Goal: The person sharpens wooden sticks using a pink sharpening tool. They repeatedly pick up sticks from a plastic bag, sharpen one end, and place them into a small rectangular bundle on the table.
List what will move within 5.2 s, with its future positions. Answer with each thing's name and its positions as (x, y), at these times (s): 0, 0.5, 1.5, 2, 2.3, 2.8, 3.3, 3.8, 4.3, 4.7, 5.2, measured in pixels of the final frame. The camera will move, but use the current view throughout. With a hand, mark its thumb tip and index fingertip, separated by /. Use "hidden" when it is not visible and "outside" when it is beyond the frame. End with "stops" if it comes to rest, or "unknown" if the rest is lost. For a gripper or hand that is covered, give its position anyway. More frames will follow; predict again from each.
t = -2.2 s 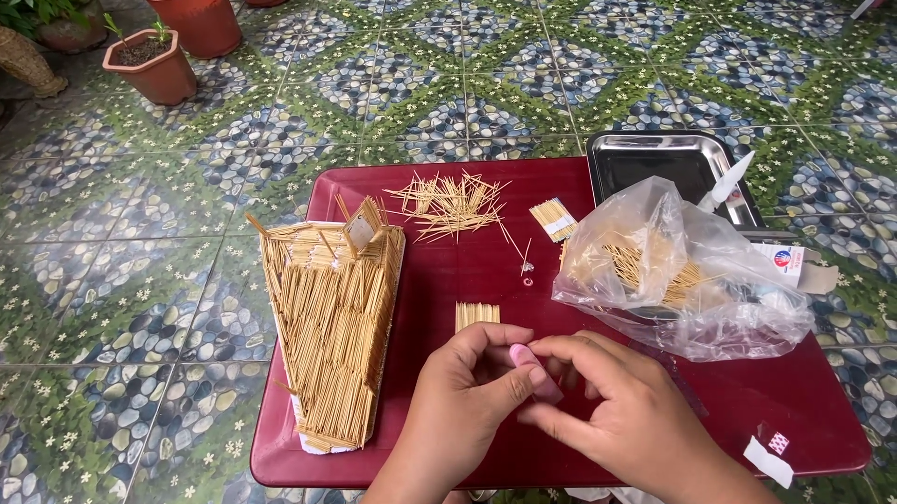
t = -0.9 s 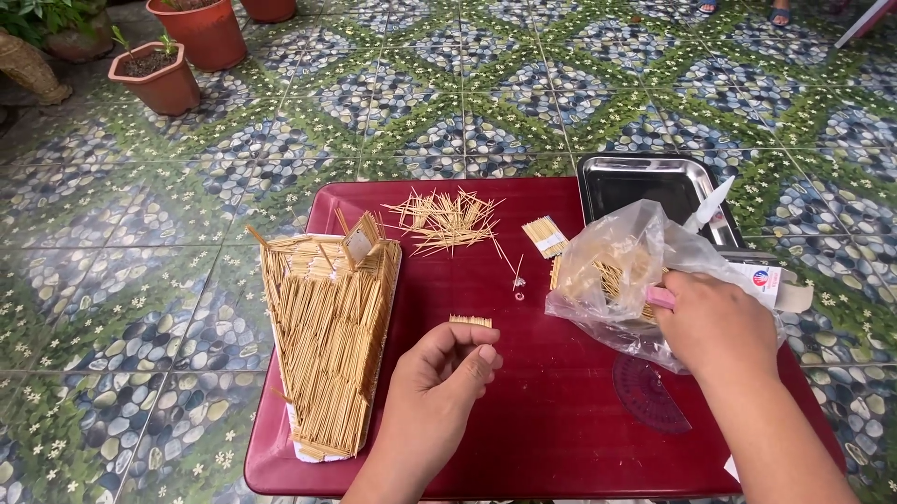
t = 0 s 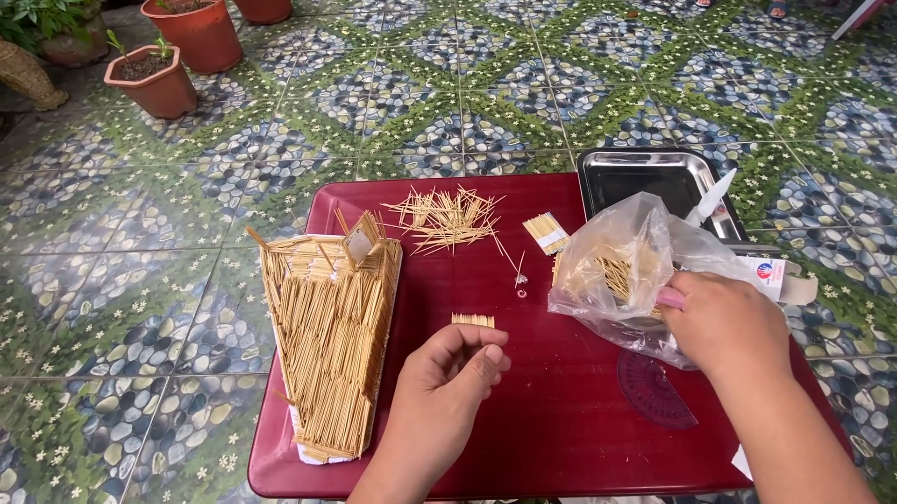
pink sanding file: (671, 298) (671, 298) (583, 370) (588, 359) (562, 355) (547, 362) (547, 363) (564, 344) (563, 342) (536, 363) (554, 351)
wooden toothpick: hidden hidden hidden (512, 339) (512, 344) (522, 356) (522, 360) (519, 359) (529, 370) (507, 365) (520, 366)
left hand: (495, 350)/(508, 345) (497, 351)/(508, 346) (525, 362)/(527, 357) (519, 363)/(526, 344) (516, 365)/(521, 360) (528, 381)/(528, 375) (525, 384)/(528, 391) (517, 376)/(526, 385) (514, 382)/(517, 394) (513, 359)/(512, 373) (521, 381)/(521, 384)
right hand: (678, 298)/(680, 312) (676, 297)/(679, 313) (533, 373)/(532, 389) (590, 357)/(557, 351) (559, 348)/(540, 351) (541, 381)/(538, 357) (537, 380)/(535, 361) (554, 358)/(556, 337) (563, 358)/(553, 338) (538, 377)/(523, 364) (543, 366)/(546, 345)

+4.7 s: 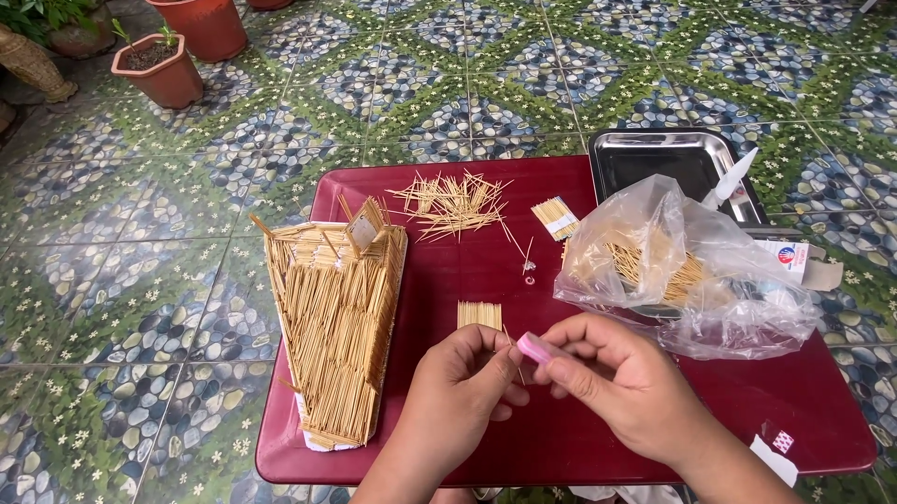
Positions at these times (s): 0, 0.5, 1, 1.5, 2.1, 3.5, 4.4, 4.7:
pink sanding file: (544, 351) (562, 339) (560, 351) (571, 327) (575, 369) (569, 376) stops
wooden toothpick: (514, 354) (527, 355) (528, 350) (527, 348) (533, 365) (534, 373) stops
left hand: (520, 348)/(519, 362) (528, 370)/(529, 373) (526, 363)/(529, 375) (517, 359)/(529, 376) (535, 370)/(535, 380) (534, 381)/(534, 385) stops
right hand: (546, 366)/(531, 353) (551, 355)/(554, 334) (549, 366)/(550, 347) (559, 340)/(558, 325) (540, 415)/(542, 324) (543, 415)/(540, 333) stops

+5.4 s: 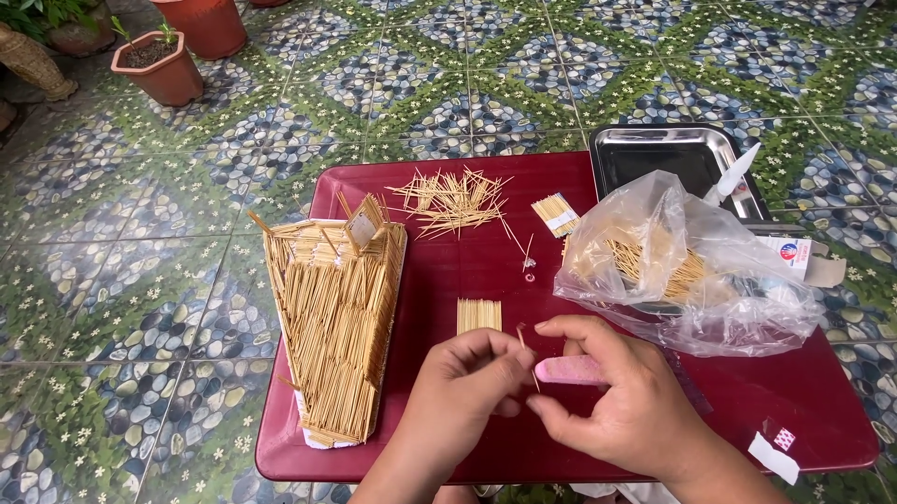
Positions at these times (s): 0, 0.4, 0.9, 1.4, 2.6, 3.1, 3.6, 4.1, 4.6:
pink sanding file: (570, 370) (581, 360) (598, 327) (709, 263) (694, 275) (692, 279) (695, 275) (723, 274) (588, 338)
wooden toothpick: (528, 358) (505, 341) hidden hidden hidden hidden hidden hidden hidden
left hand: (528, 359)/(531, 366) (502, 332)/(507, 340) (433, 242)/(442, 244) (483, 337)/(494, 329) (506, 337)/(521, 333) (496, 327)/(508, 325) (486, 324)/(500, 321) (490, 324)/(504, 326) (559, 376)/(544, 362)
right hand: (539, 403)/(544, 331) (546, 371)/(552, 329) (577, 324)/(576, 307) (698, 271)/(691, 267) (697, 283)/(703, 286) (690, 287)/(700, 290) (689, 278)/(706, 288) (708, 276)/(716, 327) (551, 352)/(567, 365)

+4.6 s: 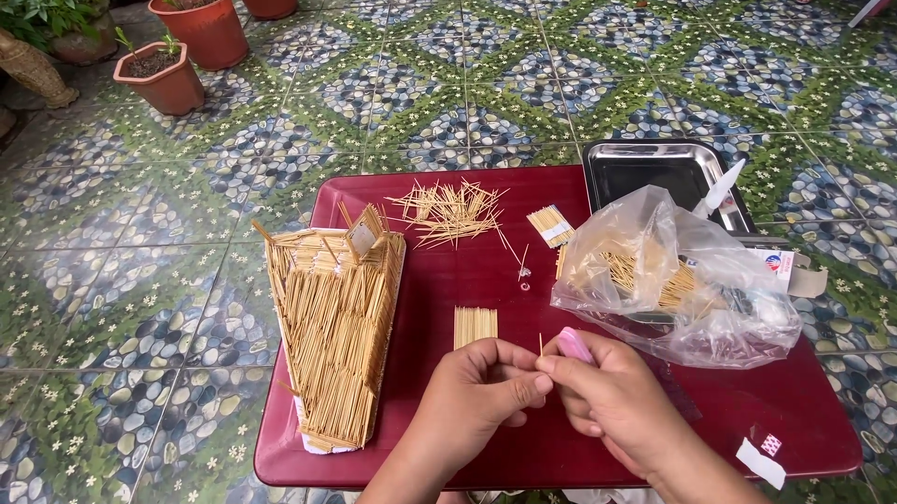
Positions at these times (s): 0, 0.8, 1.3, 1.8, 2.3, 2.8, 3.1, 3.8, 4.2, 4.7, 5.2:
pink sanding file: (576, 346) (575, 368) (561, 385) stops
wooden toothpick: (541, 351) (521, 349) (532, 374) stops
left hand: (548, 382)/(535, 369) (529, 364)/(525, 368) (533, 383)/(533, 378) (530, 381)/(533, 377) (526, 388)/(534, 381) (531, 384)/(534, 383) stops
right hand: (541, 359)/(556, 372) (543, 397)/(540, 332) (536, 417)/(526, 335) (537, 416)/(529, 338) stops

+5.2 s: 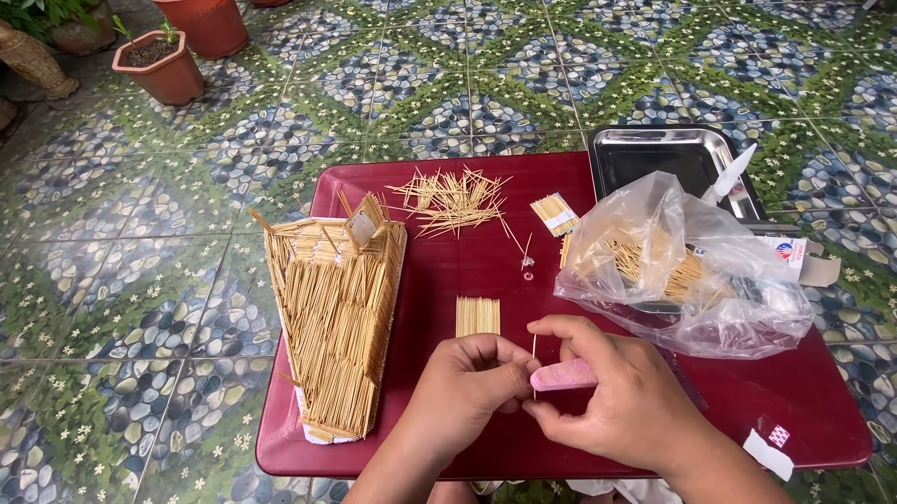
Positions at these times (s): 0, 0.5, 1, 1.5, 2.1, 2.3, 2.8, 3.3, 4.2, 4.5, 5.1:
pink sanding file: (563, 375) (562, 375) (562, 375) (563, 352) (571, 327) (560, 331) (578, 322) (569, 346) (571, 356) (562, 354) (585, 317)
wooden toothpick: (534, 367) (533, 365) (534, 365) (518, 349) (527, 356) (525, 359) (525, 358) (530, 348) (515, 351) (537, 345) (533, 348)
left hand: (535, 371)/(535, 374) (531, 373)/(536, 373) (536, 372)/(536, 374) (520, 350)/(521, 357) (532, 361)/(530, 368) (531, 359)/(531, 367) (530, 357)/(535, 368) (526, 358)/(529, 367) (525, 349)/(530, 355) (541, 374)/(541, 370) (537, 365)/(542, 372)
right hand: (538, 407)/(535, 330) (537, 406)/(535, 329) (537, 403)/(536, 330) (566, 351)/(552, 349) (569, 332)/(561, 319) (553, 338)/(550, 326) (577, 329)/(569, 319) (582, 342)/(541, 310) (562, 359)/(545, 344) (552, 363)/(544, 350) (576, 323)/(572, 308)

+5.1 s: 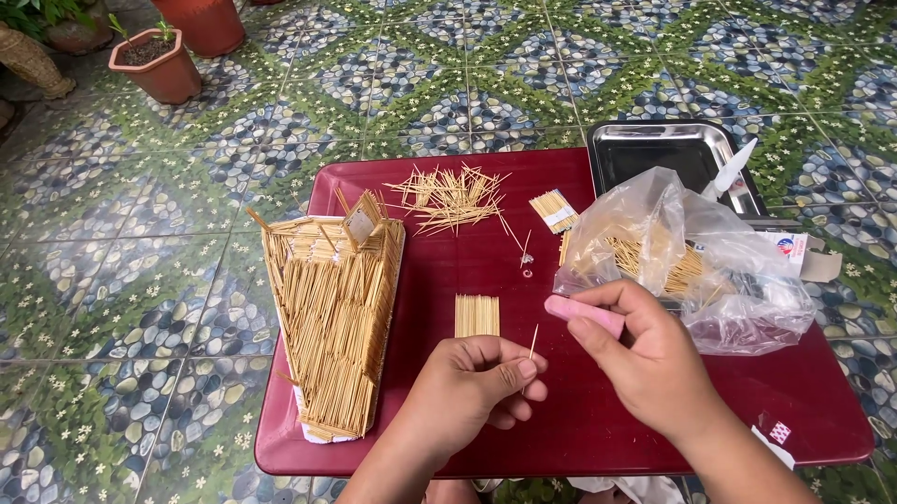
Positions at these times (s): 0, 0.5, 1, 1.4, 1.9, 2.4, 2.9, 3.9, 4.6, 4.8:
pink sanding file: (584, 315) (561, 343) (618, 349) (615, 379) (616, 373) (620, 369) (616, 372) (622, 372) (624, 370) (630, 374)
wooden toothpick: (533, 346) (530, 361) (538, 360) (535, 362) (544, 364) (553, 369) (545, 365) (545, 367) (541, 363) (547, 354)
left hand: (536, 363)/(541, 370) (534, 361)/(545, 372) (534, 367)/(539, 369) (550, 368)/(549, 366) (550, 365)/(557, 350) (541, 354)/(548, 353) (528, 345)/(518, 339) (534, 351)/(513, 349) (534, 353)/(507, 343) (538, 364)/(521, 345)
right hand: (576, 321)/(572, 306) (553, 352)/(551, 342) (575, 356)/(565, 332) (564, 383)/(563, 378) (573, 391)/(553, 397) (580, 394)/(566, 408) (571, 391)/(570, 408) (570, 383)/(579, 408) (575, 380)/(575, 399) (574, 377)/(574, 392)

